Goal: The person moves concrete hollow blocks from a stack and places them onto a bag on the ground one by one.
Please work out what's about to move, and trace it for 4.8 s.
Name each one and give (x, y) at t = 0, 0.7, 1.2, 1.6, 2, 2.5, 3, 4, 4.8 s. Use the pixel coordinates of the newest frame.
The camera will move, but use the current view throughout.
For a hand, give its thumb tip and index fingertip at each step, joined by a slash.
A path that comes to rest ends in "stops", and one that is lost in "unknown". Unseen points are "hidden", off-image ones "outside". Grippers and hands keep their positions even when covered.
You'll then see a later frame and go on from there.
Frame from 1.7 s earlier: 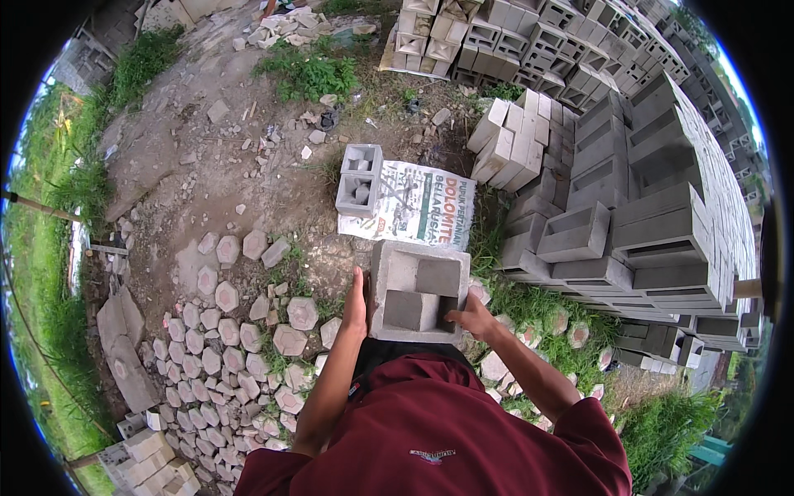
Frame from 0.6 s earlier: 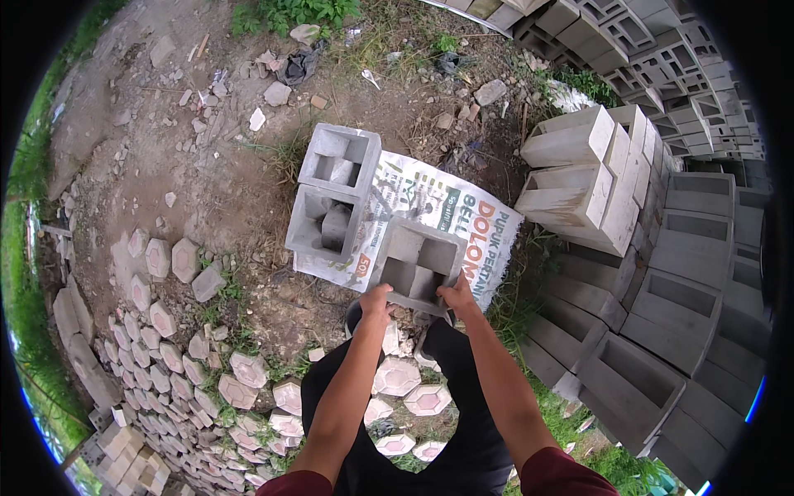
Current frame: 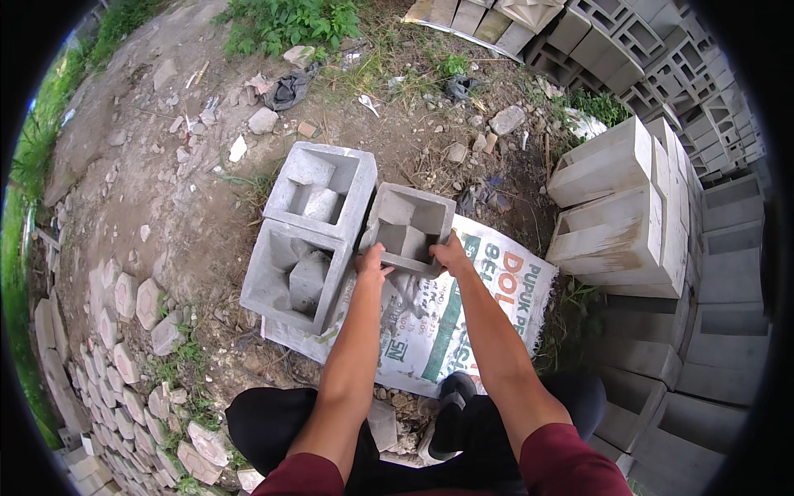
left hand: (383, 247)/(374, 251) (372, 242)/(368, 253) (379, 264)/(377, 264) (258, 415)/(269, 387) unknown
right hand: (431, 249)/(440, 231) (426, 246)/(441, 226) (429, 253)/(450, 244) (497, 399)/(482, 373) unknown

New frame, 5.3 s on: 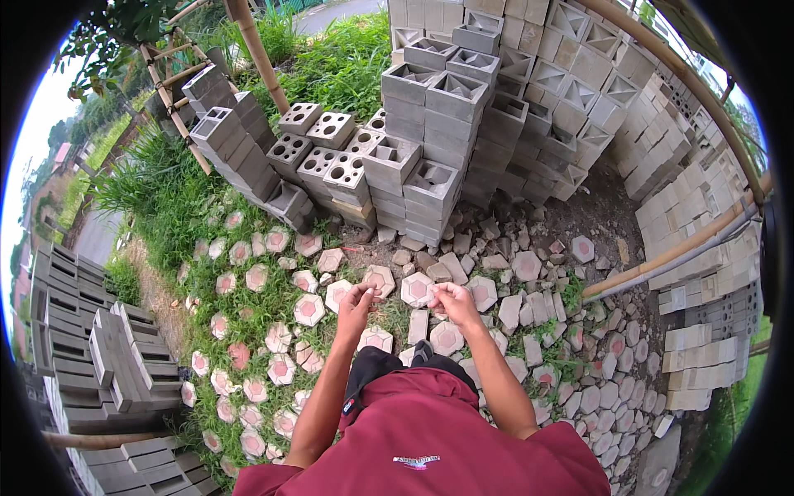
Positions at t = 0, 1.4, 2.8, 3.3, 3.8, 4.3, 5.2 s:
gray square concrete block: (391, 159) (391, 162) (408, 182) (491, 238) (521, 400) outside outside
left hand: (370, 292)/(375, 288) (378, 154)/(371, 156) (388, 167)/(389, 178) (481, 182)/(483, 217) (568, 348)/(543, 374) (529, 493)/outside outside
right hand: (434, 289)/(431, 290) (408, 168)/(421, 177) (440, 196)/(429, 203) (504, 274)/(507, 280) (492, 435)/(488, 436) outside outside

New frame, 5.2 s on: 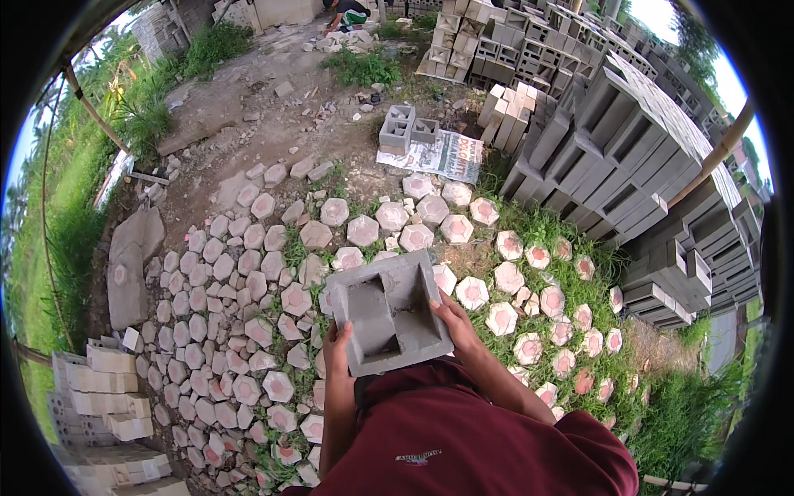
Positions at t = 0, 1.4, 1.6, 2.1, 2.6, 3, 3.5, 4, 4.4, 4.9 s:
gray square concrete block: (390, 311) (419, 114) (429, 92) (445, 71) (435, 65) (429, 91) (431, 134) (425, 148) stops
left hand: (344, 324)/(347, 316) (376, 114)/(389, 120) (405, 95)/(402, 98) (428, 71)/(421, 75) (420, 67)/(415, 72) (416, 90)/(412, 95) (420, 138)/(410, 146) (416, 155)/(408, 162) (412, 156)/(406, 160) (413, 153)/(409, 156)
right hand: (434, 303)/(433, 290) (451, 109)/(446, 122) (450, 89)/(453, 101) (460, 74)/(461, 82) (449, 75)/(448, 79) (442, 104)/(443, 111) (443, 143)/(444, 146) (436, 155)/(438, 157) stops

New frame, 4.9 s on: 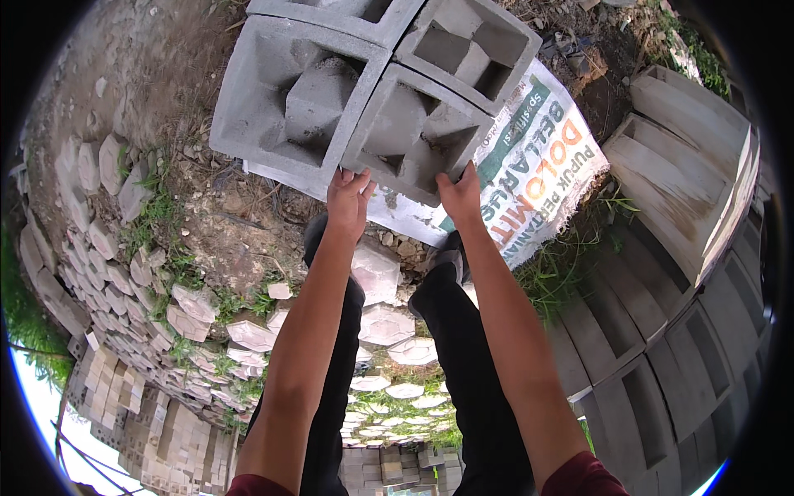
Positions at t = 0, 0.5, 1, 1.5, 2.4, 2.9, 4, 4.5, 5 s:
left hand: (366, 172)/(352, 155) (344, 278)/(345, 244) unknown
right hand: (441, 173)/(451, 160) (452, 275)/(460, 242) unknown

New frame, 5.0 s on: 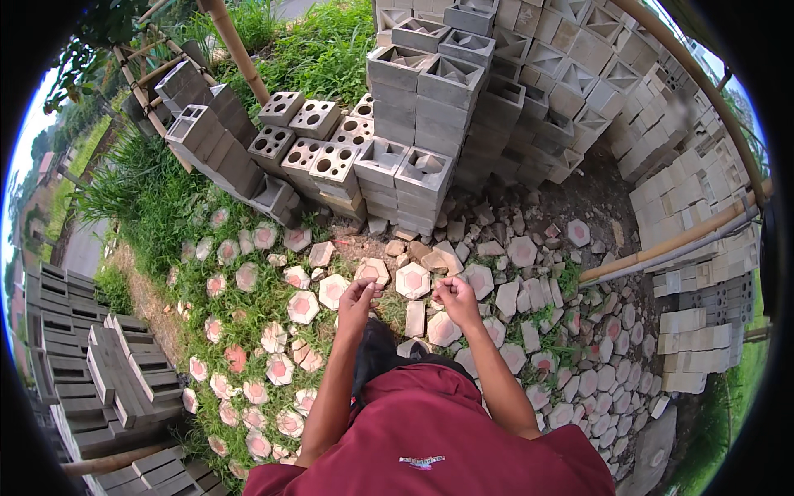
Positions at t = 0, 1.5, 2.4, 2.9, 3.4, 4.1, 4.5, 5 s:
light gray square concrete block: (424, 172) (425, 181) (443, 183) (462, 196) (546, 338) outside outside outside
left hand: (372, 285)/(376, 279) (417, 192)/(416, 195) (418, 187)/(419, 179) (443, 165)/(453, 167) (569, 277)/(563, 294) outside outside outside
right hand: (438, 284)/(437, 285) (442, 180)/(451, 181) (497, 209)/(480, 208) (485, 265)/(480, 248) (512, 400)/(512, 386) outside outside outside

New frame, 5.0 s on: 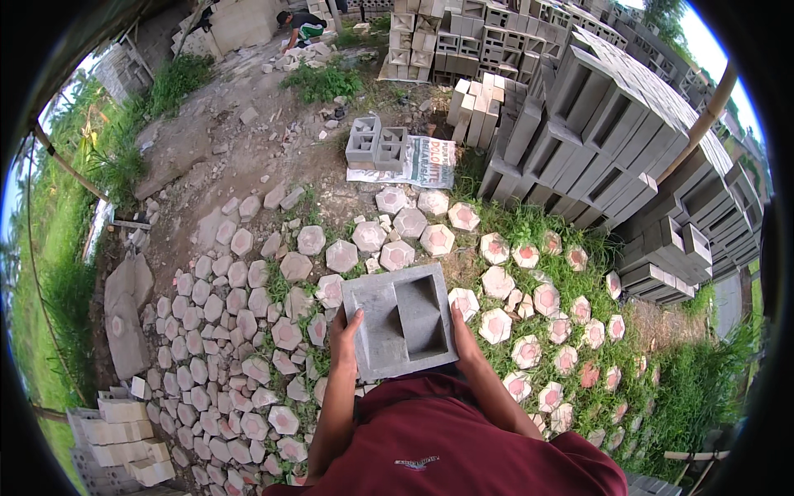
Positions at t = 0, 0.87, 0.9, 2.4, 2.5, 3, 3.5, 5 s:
light gray square concrete block: (399, 321) (408, 145) (406, 142) (397, 114) (397, 123) (396, 139) stops
left hand: (360, 314)/(356, 302) (385, 141)/(381, 139) (384, 137)/(380, 136) (383, 113)/(380, 113) (384, 121)/(381, 121) (385, 136)/(383, 136) (384, 135)/(380, 134) (387, 144)/(387, 149)
right hand: (457, 306)/(438, 320) (431, 148)/(431, 155) (429, 145)/(429, 153) (409, 115)/(414, 116) (408, 123)/(414, 124) (406, 143)/(411, 145) (404, 144)/(408, 145) (403, 141)/(409, 138)

